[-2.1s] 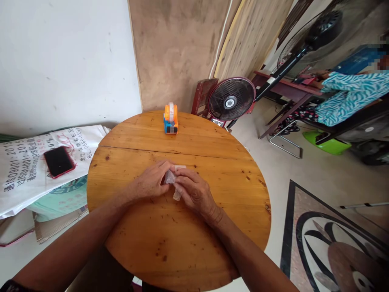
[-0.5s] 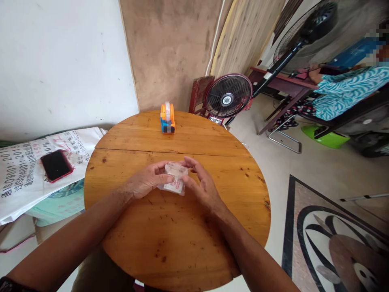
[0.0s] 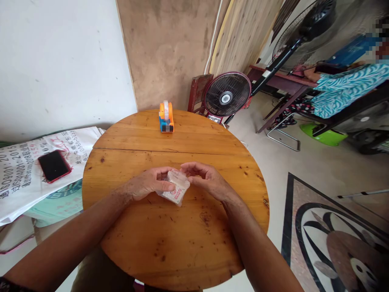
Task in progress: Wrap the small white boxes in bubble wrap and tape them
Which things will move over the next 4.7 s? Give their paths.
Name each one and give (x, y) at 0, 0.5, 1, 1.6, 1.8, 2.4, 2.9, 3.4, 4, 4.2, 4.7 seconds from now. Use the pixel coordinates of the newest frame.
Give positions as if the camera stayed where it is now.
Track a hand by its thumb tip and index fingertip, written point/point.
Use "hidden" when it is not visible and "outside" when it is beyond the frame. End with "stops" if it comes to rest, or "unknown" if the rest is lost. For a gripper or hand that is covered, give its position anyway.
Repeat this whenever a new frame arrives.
left hand: (176, 188)/(181, 176) (177, 192)/(182, 180) (178, 188)/(181, 178) (175, 180)/(177, 184) (173, 182)/(178, 179) (171, 180)/(175, 179) (171, 180)/(175, 181) (170, 178)/(174, 177) stops
right hand: (186, 178)/(181, 169) (185, 169)/(181, 173) (181, 172)/(176, 174) (176, 176)/(169, 178) (176, 175)/(169, 176) (174, 176)/(169, 176) (175, 178)/(170, 178) (179, 181)/(170, 178) (179, 185)/(174, 170) (179, 184)/(171, 171) (181, 182)/(174, 169)

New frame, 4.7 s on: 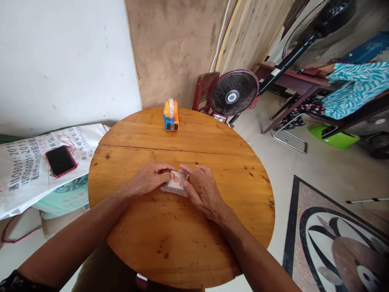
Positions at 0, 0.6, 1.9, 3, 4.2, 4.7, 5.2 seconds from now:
small white box with red logo: (177, 182) (178, 182) (178, 181) (178, 179) (178, 181) (181, 185) (179, 198)
left hand: (175, 176)/(180, 175) (175, 176)/(177, 172) (173, 175)/(174, 169) (175, 174)/(175, 165) (178, 177)/(177, 164) (179, 188)/(181, 157) (181, 186)/(179, 153)
right hand: (186, 181)/(180, 168) (191, 177)/(187, 164) (186, 176)/(182, 169) (180, 188)/(180, 163) (184, 181)/(178, 171) (194, 178)/(187, 161) (208, 170)/(198, 148)

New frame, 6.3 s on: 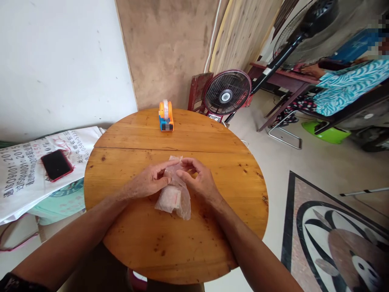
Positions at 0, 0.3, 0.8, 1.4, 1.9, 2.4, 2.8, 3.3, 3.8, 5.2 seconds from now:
bubble wrap sheet: (174, 189) (177, 190) (179, 179) (178, 181) (179, 181) (178, 181) (181, 179) (178, 177) (172, 177) (170, 187)
left hand: (173, 181)/(180, 162) (172, 185)/(181, 163) (165, 163)/(164, 153) (172, 167)/(167, 166) (167, 165)/(163, 169) (170, 162)/(164, 169) (170, 164)/(164, 168) (157, 158)/(155, 159) (160, 159)/(153, 153) unknown
right hand: (178, 172)/(181, 164) (185, 166)/(182, 168) (199, 159)/(200, 162) (192, 161)/(189, 163) (194, 160)/(192, 162) (191, 160)/(188, 163) (196, 156)/(193, 159) (199, 155)/(198, 159) (193, 161)/(192, 156) (193, 163)/(195, 151)

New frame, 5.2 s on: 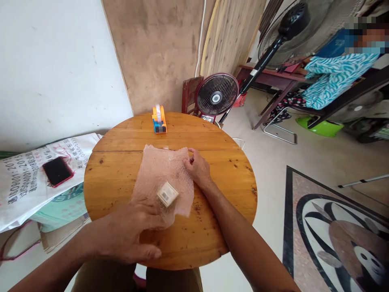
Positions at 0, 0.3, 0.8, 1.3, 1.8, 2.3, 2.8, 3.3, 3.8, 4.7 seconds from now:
small white box with red logo: (168, 194) (168, 194) (168, 188) (160, 171) (167, 170) (173, 169) (170, 176) (186, 175) (213, 177) (213, 177)
right hand: (186, 161)/(188, 150) (186, 161)/(187, 151) (186, 162)/(187, 151) (187, 162)/(187, 151) (188, 160)/(190, 151) (190, 161)/(194, 147) (173, 185)/(161, 172) (188, 181)/(183, 170) (190, 184)/(185, 176) (176, 162)/(178, 158)

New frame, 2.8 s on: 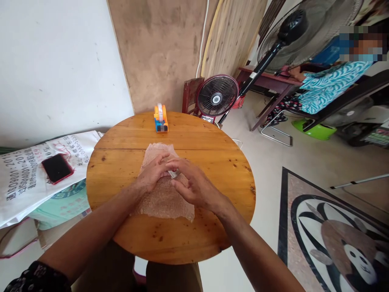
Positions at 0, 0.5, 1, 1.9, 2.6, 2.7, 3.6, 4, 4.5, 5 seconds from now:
small white box with red logo: (173, 174) (189, 173) (215, 175) (215, 175) (215, 175) (215, 175) (173, 209) (183, 180) (171, 165) (167, 168)
bubble wrap sheet: (164, 183) (164, 183) (164, 181) (167, 177) (168, 174) (167, 174) (162, 172) (165, 176) (164, 177) (164, 180)
left hand: (176, 165)/(172, 154) (175, 163)/(175, 156) (173, 158)/(180, 157) (169, 161)/(170, 153) (176, 193)/(177, 173) (176, 193)/(177, 173) (175, 189)/(175, 169) (168, 181)/(169, 160) (161, 181)/(161, 156) (159, 180)/(161, 157)
right hand: (177, 182)/(166, 169) (190, 179)/(185, 168) (194, 181)/(188, 174) (178, 160)/(179, 156) (180, 159)/(179, 157) (182, 162)/(180, 160) (175, 222)/(168, 204) (178, 181)/(179, 176) (166, 173)/(169, 164) (171, 175)/(166, 163)

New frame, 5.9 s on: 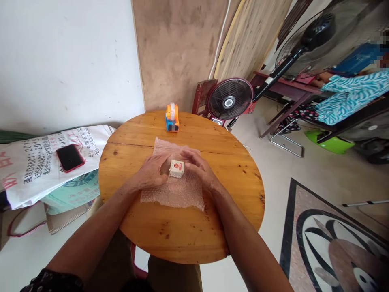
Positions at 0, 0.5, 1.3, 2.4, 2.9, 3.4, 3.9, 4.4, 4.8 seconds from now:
bubble wrap sheet: (173, 175) (173, 175) (173, 175) (176, 175) (178, 169) (179, 161) (179, 161) (178, 161) (177, 159)
left hand: (163, 175)/(171, 155) (169, 176)/(175, 157) (168, 175)/(176, 163) (169, 184)/(170, 173) (166, 187)/(169, 190) (175, 165)/(171, 166) (174, 165)/(170, 167) stops
right hand: (184, 164)/(181, 152) (187, 158)/(182, 153) (186, 158)/(180, 155) (187, 158)/(181, 153) (189, 154)/(182, 151) (188, 162)/(184, 152) (185, 162)/(185, 159) (185, 165)/(185, 158) (185, 169)/(178, 167)

